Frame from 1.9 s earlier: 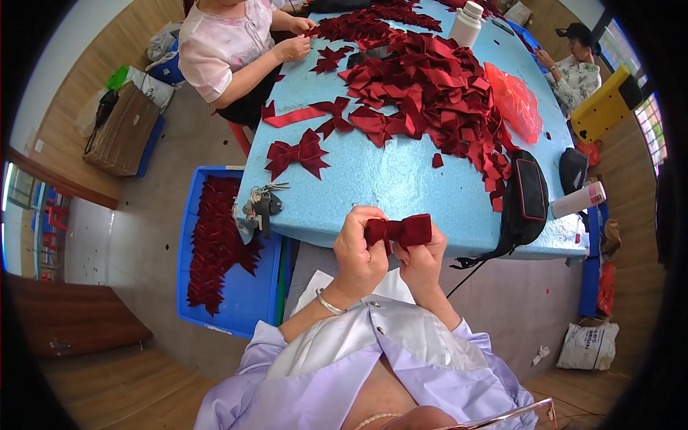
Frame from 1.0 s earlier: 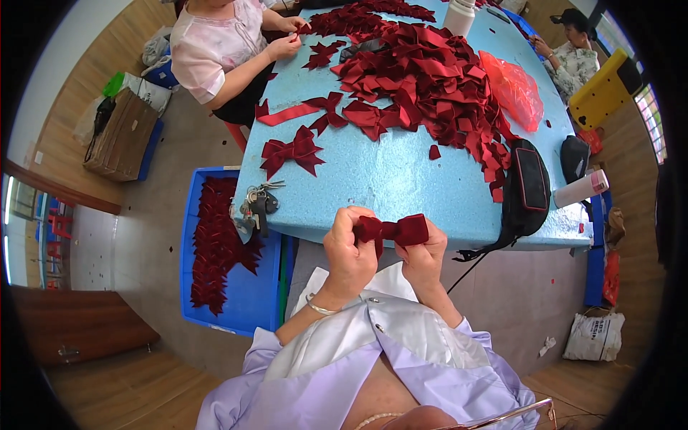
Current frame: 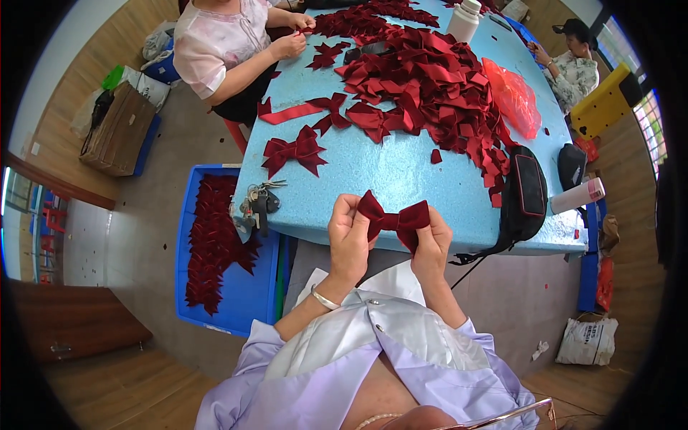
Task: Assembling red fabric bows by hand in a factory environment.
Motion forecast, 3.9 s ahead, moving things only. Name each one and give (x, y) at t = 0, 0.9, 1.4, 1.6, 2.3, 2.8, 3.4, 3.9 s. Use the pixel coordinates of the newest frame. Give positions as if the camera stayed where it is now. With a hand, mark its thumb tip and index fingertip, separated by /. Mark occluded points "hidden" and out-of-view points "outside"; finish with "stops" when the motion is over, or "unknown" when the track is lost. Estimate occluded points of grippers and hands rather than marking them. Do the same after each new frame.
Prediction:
dark red velvet bow: (391, 221) (387, 214) (391, 214) (375, 201) (387, 215) (388, 214) (388, 218) (385, 223)
left hand: (368, 202)/(367, 209) (362, 200)/(357, 200) (382, 213)/(385, 208) (369, 203)/(374, 200) (381, 210)/(382, 204) (384, 211)/(386, 204) stops
right hand: (419, 213)/(407, 215) (416, 208)/(409, 206) (411, 207)/(406, 204) (415, 224)/(409, 217) (398, 224)/(395, 220) (421, 212)/(417, 202) (393, 200)/(398, 201) (390, 205)/(393, 205)

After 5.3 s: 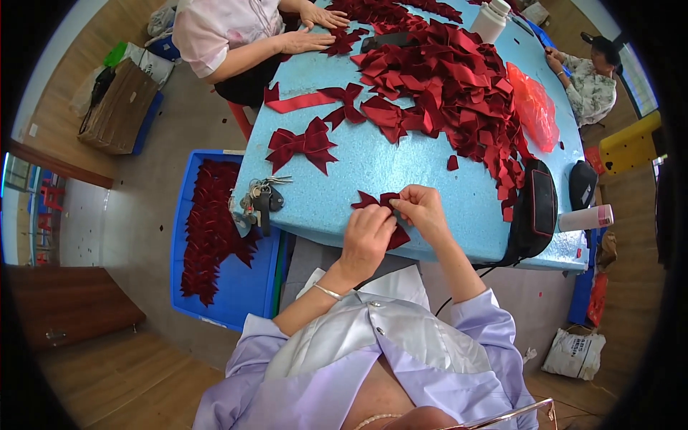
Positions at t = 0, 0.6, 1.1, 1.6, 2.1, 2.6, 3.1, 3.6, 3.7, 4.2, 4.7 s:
dark red velvet bow: (387, 214) (389, 211) (388, 211) (386, 211) (388, 214) (392, 213) (392, 213) (392, 213) (392, 213) (392, 204) (405, 212)
left hand: (388, 227)/(389, 216) (393, 235)/(398, 218) (393, 232)/(396, 217) (395, 234)/(396, 216) (395, 236)/(396, 222) (350, 200)/(346, 186) outside (367, 209)/(364, 196) (376, 211)/(372, 200) (378, 205)/(377, 201) (390, 218)/(394, 204)
right hand: (392, 201)/(400, 206) (397, 190)/(402, 199) (395, 201)/(400, 208) (402, 185)/(407, 186) (389, 191)/(395, 190) (405, 187)/(404, 178) outside/(561, 429) (417, 214)/(422, 197) (413, 215)/(416, 200) (433, 201)/(428, 191) (433, 214)/(411, 202)

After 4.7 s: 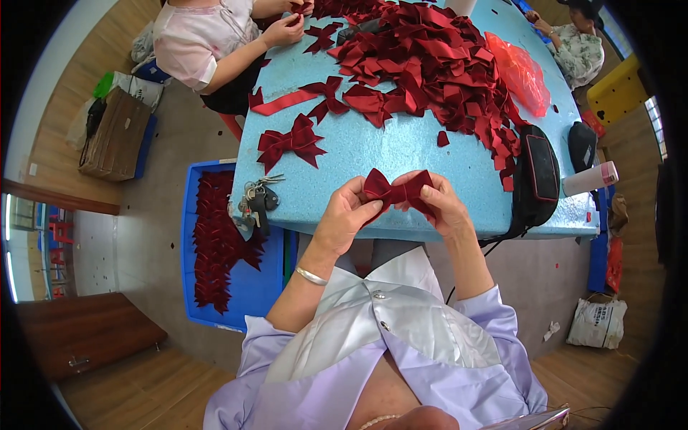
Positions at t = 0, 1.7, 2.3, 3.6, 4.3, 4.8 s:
dark red velvet bow: (397, 193) (412, 213) (402, 192) (409, 225) (402, 224) (399, 225)
left hand: (382, 201)/(385, 187) (403, 228)/(403, 217) (395, 198)/(398, 195) (402, 216)/(414, 206) (398, 212)/(408, 204) (397, 211)/(406, 203)
right hand: (424, 191)/(403, 183) (407, 210)/(412, 205) (403, 193)/(401, 184) (419, 200)/(408, 192) (417, 199)/(406, 181) (419, 204)/(401, 188)

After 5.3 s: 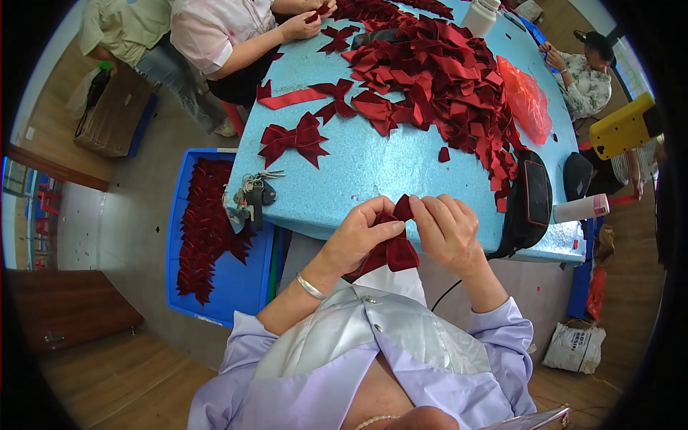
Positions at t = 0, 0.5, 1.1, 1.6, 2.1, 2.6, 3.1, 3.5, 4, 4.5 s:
dark red velvet bow: (396, 233) (399, 229) (401, 235) (395, 242) (401, 238) (402, 228) (394, 223) (395, 206) stops
left hand: (401, 226)/(402, 217) (404, 227)/(398, 206) (402, 227)/(398, 218) (405, 235)/(397, 226) (409, 233)/(397, 228) (403, 220)/(396, 220) (393, 216)/(385, 212) (394, 234)/(397, 211) (398, 234)/(401, 210) (400, 230)/(402, 209)
right hand: (424, 216)/(417, 200) (418, 212)/(419, 198) (414, 221)/(412, 202) (416, 228)/(413, 217) (416, 218)/(417, 215) (418, 204)/(415, 203) (406, 202)/(402, 196) (401, 186)/(396, 179) (406, 184)/(405, 181) (403, 189)/(408, 188)

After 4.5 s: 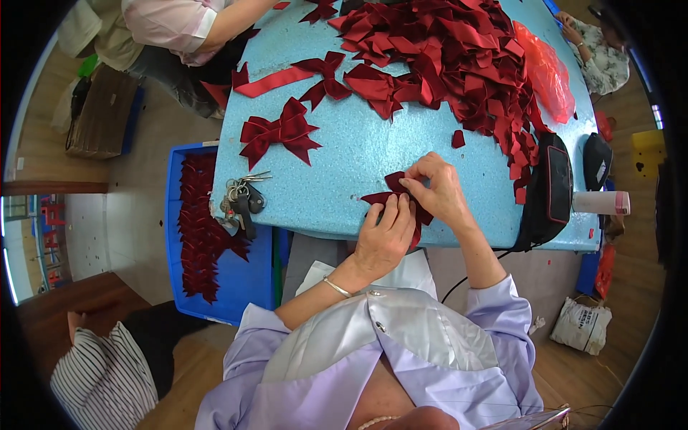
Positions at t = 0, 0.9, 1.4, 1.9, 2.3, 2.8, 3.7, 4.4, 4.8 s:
dark red velvet bow: (402, 198) (392, 193) (405, 191) (402, 202) (399, 198) (405, 202) (377, 205) (377, 203) (383, 205)
left hand: (405, 230)/(406, 207) (411, 228)/(411, 215) (409, 228)/(408, 210) (407, 231)/(407, 207) (396, 234)/(399, 207) (407, 253)/(409, 218) (361, 199)/(353, 178) (365, 201)/(369, 191) (372, 202)/(375, 193)
right hand: (407, 182)/(413, 181) (405, 177)/(410, 175) (408, 174)/(413, 175) (425, 194)/(420, 180) (451, 216)/(454, 197) (442, 225)/(442, 206) (396, 189)/(397, 178) (388, 207)/(389, 189) (392, 201)/(395, 193)

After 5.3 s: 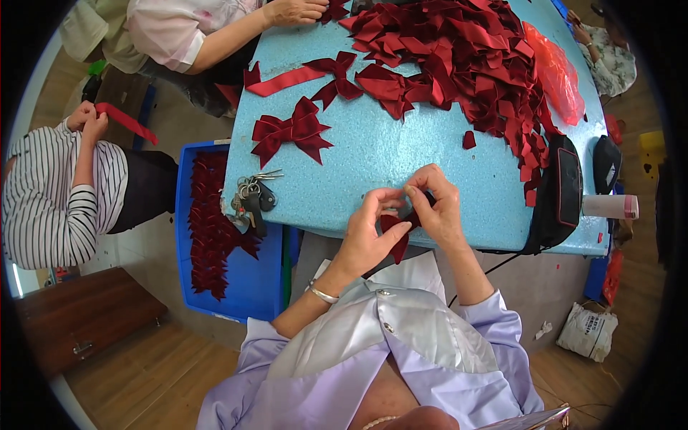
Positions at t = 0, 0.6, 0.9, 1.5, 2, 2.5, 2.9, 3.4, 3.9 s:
dark red velvet bow: (405, 220) (414, 212) (428, 224) (428, 228) (433, 227) (430, 233) (430, 239) (428, 241) (418, 244)
left hand: (402, 217)/(397, 196) (394, 219)/(391, 210) (404, 225)/(403, 219) (404, 235)/(404, 235) (408, 239)/(404, 237) (416, 248)/(412, 250) (415, 252)/(412, 254) (405, 256)/(404, 259) (405, 256)/(403, 260)
right hand: (412, 192)/(414, 190) (417, 240)/(421, 237) (433, 220)/(421, 218) (422, 232)/(413, 232) (425, 232)/(417, 233) (424, 238)/(418, 236) (429, 244)/(420, 239) (426, 248)/(419, 243) (417, 249)/(411, 247)

